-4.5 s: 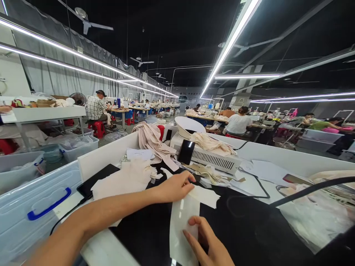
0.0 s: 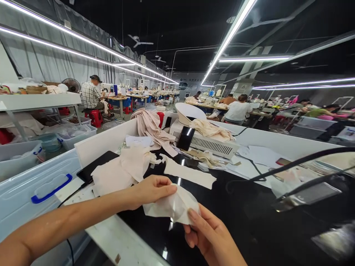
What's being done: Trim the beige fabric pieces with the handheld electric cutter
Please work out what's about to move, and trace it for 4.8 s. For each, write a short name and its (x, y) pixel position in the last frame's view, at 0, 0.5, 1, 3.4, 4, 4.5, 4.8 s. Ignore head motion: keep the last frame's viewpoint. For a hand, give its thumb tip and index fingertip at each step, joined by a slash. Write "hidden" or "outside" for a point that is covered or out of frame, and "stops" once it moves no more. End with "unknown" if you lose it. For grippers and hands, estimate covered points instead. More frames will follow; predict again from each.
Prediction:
black handheld electric cutter: (308, 201) (308, 201) (308, 201) (273, 221) (255, 222) (245, 217) (241, 215)
beige fabric piece: (173, 205) (172, 238) (174, 249) (172, 225) stops
left hand: (193, 193)/(169, 195) (199, 217)/(175, 216) (179, 227)/(177, 226) outside outside outside (195, 252)/(193, 261)

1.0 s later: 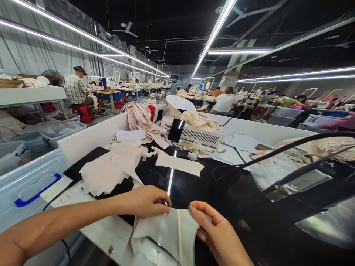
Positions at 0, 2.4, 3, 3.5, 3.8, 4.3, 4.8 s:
black handheld electric cutter: (297, 189) (250, 199) (236, 203) (228, 200) (225, 198) (224, 199) (220, 199)
beige fabric piece: (166, 233) (164, 211) stops
left hand: (170, 213)/(169, 212) (188, 245)/(179, 249) (188, 245)/(177, 250) (191, 247)/(181, 246) (185, 232)/(183, 240) (182, 236)/(185, 247) (182, 239)/(181, 245)
right hand: (186, 202)/(186, 209) (238, 198)/(260, 178) (226, 206)/(252, 185) (234, 219)/(247, 201) (226, 212)/(241, 197) stops

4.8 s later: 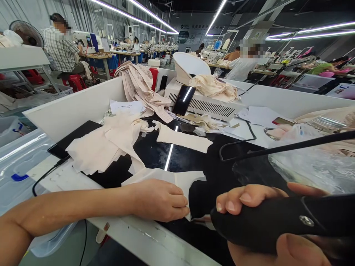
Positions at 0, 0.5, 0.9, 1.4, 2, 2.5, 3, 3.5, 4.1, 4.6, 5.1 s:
black handheld electric cutter: (300, 223) (310, 220) (326, 226) (353, 221) (344, 218) (337, 215) outside outside outside stops
beige fabric piece: (165, 185) (164, 184) (162, 183) (162, 183) (163, 183) (163, 182) (164, 187) (159, 204) (155, 201) stops
left hand: (182, 209)/(180, 212) (182, 208)/(180, 208) (181, 207)/(178, 206) (178, 205)/(178, 207) (179, 207)/(180, 208) (178, 206)/(178, 207) (168, 206)/(174, 216) (192, 209)/(190, 212) (193, 213)/(192, 204) (189, 212)/(189, 202) (187, 211)/(189, 203)
right hand: (262, 208)/(280, 184) (265, 210)/(282, 184) (274, 210)/(283, 183) (279, 202)/(289, 182) (273, 201)/(276, 181) (265, 196)/(270, 179) (281, 203)/(286, 183) (297, 176)/(310, 170) (281, 176)/(294, 170) stops

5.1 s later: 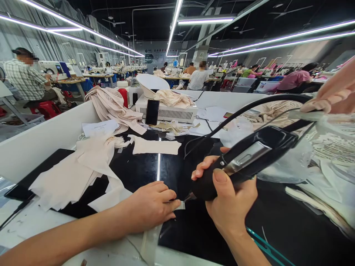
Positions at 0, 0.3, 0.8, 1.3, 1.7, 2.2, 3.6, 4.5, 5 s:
black handheld electric cutter: (245, 162) (244, 161) (247, 166) (252, 167) (252, 169) (246, 171) (231, 156) (238, 166) (245, 168)
beige fabric piece: (141, 214) (141, 214) (142, 214) (147, 215) (151, 217) (146, 214) (150, 215) stops
left hand: (173, 215)/(173, 206) (174, 215)/(173, 205) (174, 213)/(174, 205) (162, 204)/(164, 207) (162, 202)/(160, 206) (164, 206)/(172, 208) (162, 206)/(170, 208) (160, 207)/(170, 206) (158, 206)/(170, 206)
right hand: (209, 161)/(220, 154) (209, 159)/(217, 157) (209, 164)/(221, 157) (210, 166)/(222, 157) (210, 166)/(226, 156) (213, 167)/(228, 155) (197, 155)/(214, 148) (201, 166)/(212, 154) (208, 166)/(222, 154)

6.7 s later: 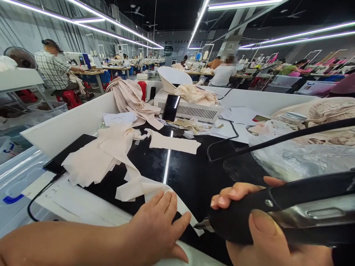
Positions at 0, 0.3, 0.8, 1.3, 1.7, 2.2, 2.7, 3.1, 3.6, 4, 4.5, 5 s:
black handheld electric cutter: (291, 209) (283, 184) (268, 170) (264, 173) (255, 166) (245, 158) (262, 162) (301, 209) (298, 213) (297, 213) (292, 215) (290, 213)
beige fabric piece: (159, 196) (160, 195) (162, 196) (161, 195) (160, 194) (161, 193) (165, 198) (169, 203) (167, 205) stops
left hand: (188, 265)/(184, 211) outside/(185, 212) outside/(185, 214) (183, 256)/(182, 210) stops
right hand: (232, 191)/(260, 180) (233, 171)/(258, 163) (219, 162)/(239, 155) (214, 165)/(239, 159) (212, 160)/(235, 152) (205, 154)/(228, 147) (220, 152)/(242, 145) (253, 194)/(263, 175) (244, 196)/(261, 181) (238, 198)/(258, 181) stops

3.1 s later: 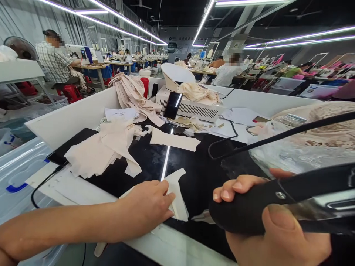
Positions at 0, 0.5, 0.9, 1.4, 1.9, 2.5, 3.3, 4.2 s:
black handheld electric cutter: (294, 202) (291, 205) (291, 206) (285, 208) (284, 206) (279, 194) (267, 172) (273, 198)
beige fabric piece: (168, 197) (166, 199) (163, 199) (164, 199) (165, 199) (165, 199) (166, 200) (168, 227)
left hand: (165, 210)/(161, 209) (173, 229)/(162, 209) (175, 226)/(176, 235) (177, 212)/(176, 213) (172, 213)/(180, 213) (171, 215)/(180, 213) (177, 222)/(182, 213) (173, 224)/(174, 214)
right hand: (250, 187)/(261, 171) (241, 189)/(259, 177) (236, 191)/(256, 177) (235, 190)/(256, 176) (235, 191)/(257, 176) (240, 178)/(254, 166) (221, 163)/(240, 157) (227, 181)/(247, 171)

